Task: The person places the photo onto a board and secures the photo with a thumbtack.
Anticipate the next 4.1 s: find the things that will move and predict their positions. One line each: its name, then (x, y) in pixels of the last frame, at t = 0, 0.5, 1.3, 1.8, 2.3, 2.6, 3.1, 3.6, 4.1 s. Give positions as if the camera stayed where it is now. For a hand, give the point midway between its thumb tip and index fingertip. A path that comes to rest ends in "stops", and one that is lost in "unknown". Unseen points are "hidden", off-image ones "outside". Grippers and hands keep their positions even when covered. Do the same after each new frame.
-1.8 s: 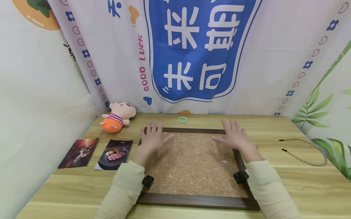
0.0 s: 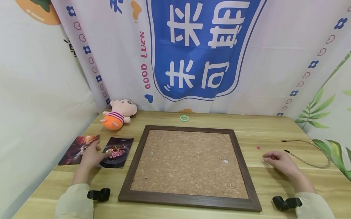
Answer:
steak dish photo: (116, 153) (118, 153) (119, 152) (112, 144) (139, 133) (166, 129) (198, 130) (217, 139) (219, 146)
white thumbtack: (265, 159) (265, 160) (266, 157) (266, 148) (257, 134) (242, 129) (229, 121) (228, 122) (225, 128)
left hand: (100, 146) (105, 149) (106, 149) (98, 142) (125, 131) (150, 127) (183, 128) (202, 137) (205, 143)
right hand: (258, 157) (258, 159) (259, 155) (260, 147) (251, 133) (237, 128) (224, 120) (222, 120) (219, 127)

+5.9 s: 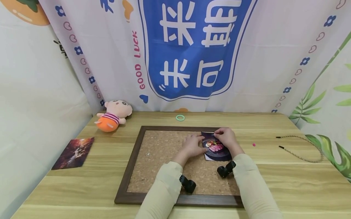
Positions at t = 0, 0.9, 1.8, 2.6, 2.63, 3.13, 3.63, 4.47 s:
red autumn landscape photo: (73, 153) (73, 153) (73, 153) (73, 153) (73, 153) (78, 152) (78, 152) (84, 154)
right hand: (209, 134) (210, 134) (230, 117) (250, 133) (250, 134) (250, 140) (248, 143) (248, 142)

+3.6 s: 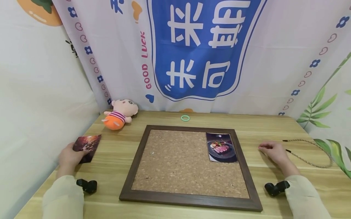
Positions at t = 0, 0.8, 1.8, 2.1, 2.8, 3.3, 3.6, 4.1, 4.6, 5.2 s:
red autumn landscape photo: (86, 148) (91, 151) (107, 132) (120, 128) (150, 132) (161, 141) (160, 143) stops
pink thumbtack: (259, 147) (259, 146) (247, 129) (236, 122) (196, 120) (176, 129) (170, 137) (169, 140) stops
left hand: (76, 147) (80, 149) (98, 127) (112, 123) (139, 126) (149, 134) (150, 137) (151, 139) stops
right hand: (254, 146) (253, 145) (241, 127) (229, 121) (190, 120) (171, 129) (165, 136) (165, 140) stops

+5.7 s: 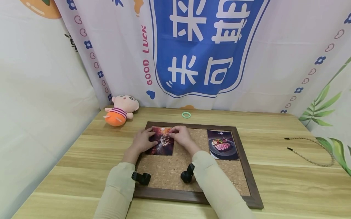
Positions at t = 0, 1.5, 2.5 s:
pink thumbtack: (169, 133) (162, 130) hidden
right hand: (165, 133) (158, 129) unknown

